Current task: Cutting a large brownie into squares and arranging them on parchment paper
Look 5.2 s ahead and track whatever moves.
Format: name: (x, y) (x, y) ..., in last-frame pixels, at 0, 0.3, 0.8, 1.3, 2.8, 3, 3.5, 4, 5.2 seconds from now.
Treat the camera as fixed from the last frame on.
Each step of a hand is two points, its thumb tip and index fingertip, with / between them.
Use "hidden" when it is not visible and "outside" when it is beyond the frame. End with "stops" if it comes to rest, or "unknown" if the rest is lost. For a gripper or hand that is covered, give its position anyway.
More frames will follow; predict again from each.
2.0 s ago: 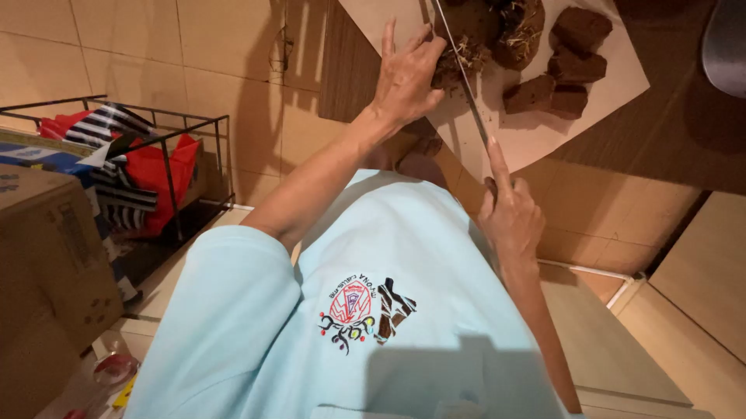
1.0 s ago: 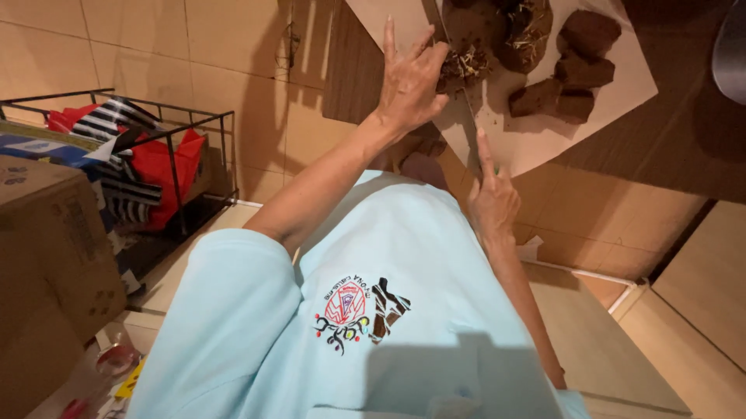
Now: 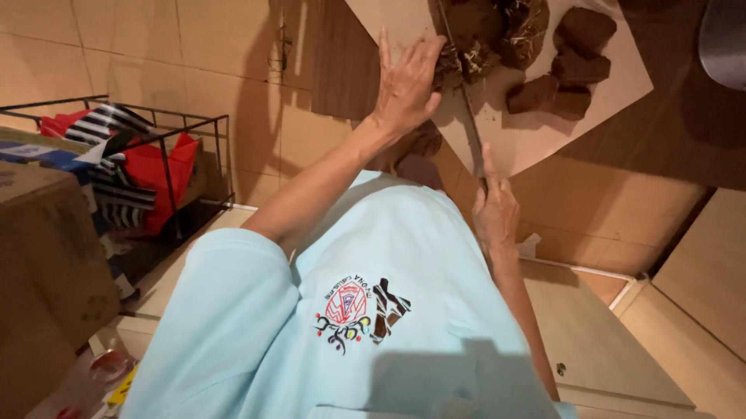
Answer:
right hand: (483, 190)/(486, 151) (493, 182)/(495, 149) (490, 211)/(492, 164) (473, 199)/(482, 170) (479, 217)/(482, 166) (474, 212)/(479, 161) (476, 220)/(480, 162) (473, 221)/(479, 164) (462, 196)/(471, 156)

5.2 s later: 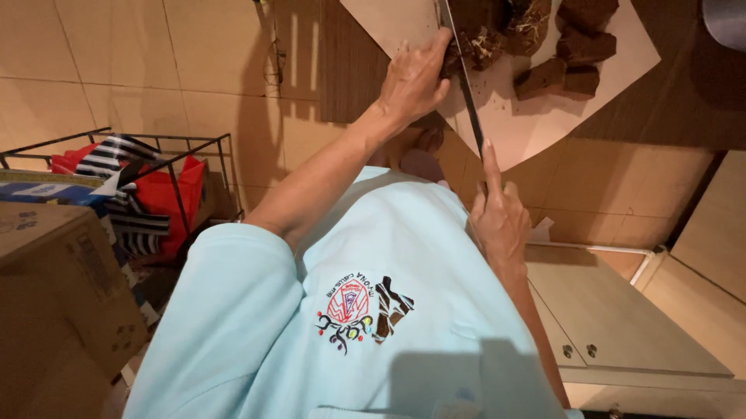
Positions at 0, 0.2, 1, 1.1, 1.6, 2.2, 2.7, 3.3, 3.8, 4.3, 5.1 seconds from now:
long knife with green handle: (473, 114) (472, 112) (461, 109) (460, 110) (461, 120) (495, 165) (541, 185) (629, 150) (632, 129) (632, 84) (657, 63)
small brownie slice: hidden hidden (451, 62) (452, 58) (454, 56) (450, 59) (451, 87) (533, 104) (551, 107) (545, 105) (559, 82)
left hand: (443, 76)/(448, 40) (444, 75)/(448, 35) (445, 83)/(442, 32) (465, 80)/(449, 29) (456, 76)/(454, 33) (453, 78)/(451, 35) (454, 106)/(459, 66) (526, 111)/(554, 96) (566, 108)/(593, 99) (545, 98)/(588, 92) (563, 87)/(576, 61)
right hand: (481, 188)/(488, 147) (479, 184)/(487, 146) (471, 181)/(475, 138) (466, 176)/(475, 136) (475, 193)/(480, 159) (532, 248)/(530, 209) (560, 264)/(569, 242) (581, 246)/(603, 230) (566, 191)/(579, 210) (561, 143)/(576, 157) (600, 146)/(628, 139)

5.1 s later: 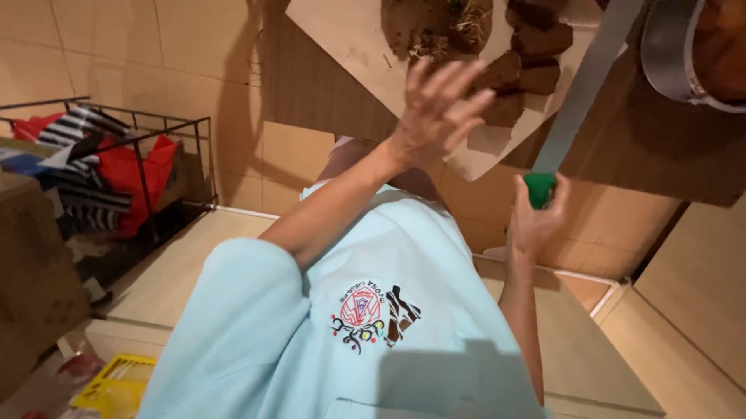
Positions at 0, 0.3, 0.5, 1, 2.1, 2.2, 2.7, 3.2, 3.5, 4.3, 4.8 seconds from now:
long knife with green handle: (578, 102) (530, 113) (512, 120) (450, 125) (460, 126) (461, 128) (457, 133) (448, 141) (447, 137) stops
brownie chunk with shredded topping: (427, 49) (427, 49) (427, 49) (419, 50) (426, 48) (426, 48) (422, 57) (417, 69) (416, 69) (419, 69) (420, 65)
left hand: (488, 115)/(488, 92) (452, 78)/(402, 31) (434, 78)/(407, 31) (410, 78)/(413, 30) (414, 68)/(417, 26) (410, 71)/(417, 28) (413, 81)/(415, 33) (411, 87)/(409, 42) (409, 87)/(408, 44) (413, 87)/(409, 38) (407, 84)/(405, 49)
right hand: (522, 177)/(548, 175) (502, 207)/(513, 203) (491, 215)/(502, 212) (452, 226)/(465, 197) (487, 230)/(487, 192) (491, 237)/(487, 190) (488, 244)/(487, 199) (480, 251)/(480, 203) (481, 247)/(477, 192) (476, 233)/(473, 181) (473, 214)/(466, 170)

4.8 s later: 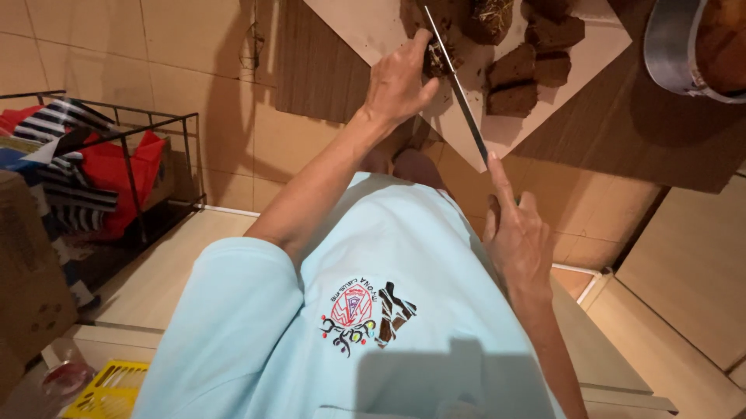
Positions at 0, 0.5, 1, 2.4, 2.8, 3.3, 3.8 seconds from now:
long knife with green handle: (472, 123) (467, 119) (465, 118) (479, 163) (517, 184) (665, 158) (678, 156)
left hand: (426, 78)/(426, 43) (430, 76)/(427, 46) (431, 82)/(449, 27) (441, 63)/(466, 52) (454, 66)/(479, 53) (614, 48)/(641, 55) (612, 34)/(650, 32)
right hand: (497, 203)/(493, 159) (487, 194)/(487, 156) (483, 193)/(485, 156) (512, 234)/(530, 207) (533, 256)/(550, 237) (581, 243)/(595, 232) (585, 244)/(599, 236)

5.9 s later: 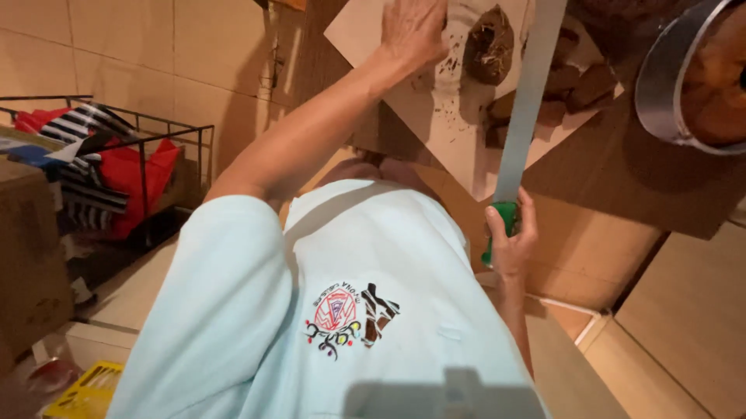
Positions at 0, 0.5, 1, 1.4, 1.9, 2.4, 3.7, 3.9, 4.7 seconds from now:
long knife with green handle: (527, 102) (532, 97) (465, 80) (439, 78) (433, 79) (433, 79) (430, 80) (433, 80) (426, 76)
long brownie chunk with shredded topping: (417, 41) (424, 45) (420, 44) (435, 38) (428, 28) stops
left hand: (435, 25)/outside (386, 84)/(465, 22) (393, 54)/(435, 17) (426, 65)/outside (405, 52)/outside (408, 47)/outside (407, 52)/outside stops
right hand: (492, 208)/(513, 188) (498, 203)/(520, 182) (454, 189)/(479, 161) (436, 186)/(451, 153) (424, 183)/(440, 149) (432, 190)/(443, 146) (426, 186)/(441, 142) (426, 188)/(443, 144) (420, 188)/(436, 138)

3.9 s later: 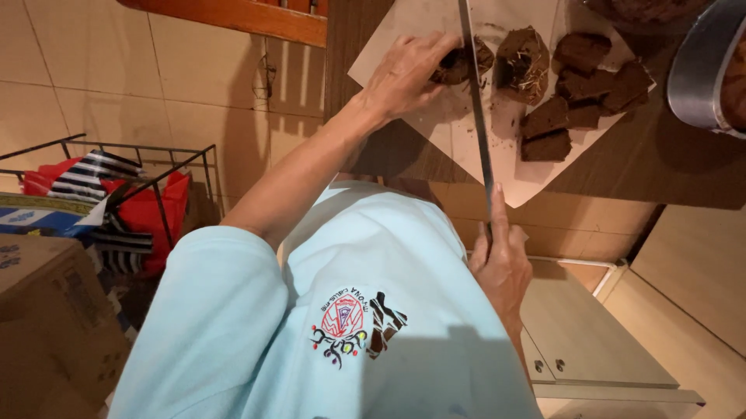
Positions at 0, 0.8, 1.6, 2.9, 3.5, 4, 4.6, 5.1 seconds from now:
long knife with green handle: (480, 126) (475, 125) (473, 117) (464, 112) (456, 102) (465, 107) (459, 125) (459, 128)
long brownie chunk with shredded topping: (463, 62) (463, 62) (465, 61) (468, 62) (465, 63) (455, 65) (447, 69) (447, 68)
left hand: (441, 88)/(459, 39) (440, 87)/(462, 43) (439, 86)/(458, 46) (444, 84)/(449, 48) (440, 86)/(444, 53) (426, 86)/(437, 41) (436, 94)/(432, 43) (428, 92)/(435, 48)
right hand: (483, 230)/(500, 191) (479, 232)/(493, 188) (483, 223)/(490, 171) (462, 201)/(477, 160) (452, 183)/(465, 145) (468, 196)/(476, 154) (469, 214)/(474, 175) (468, 214)/(476, 179)

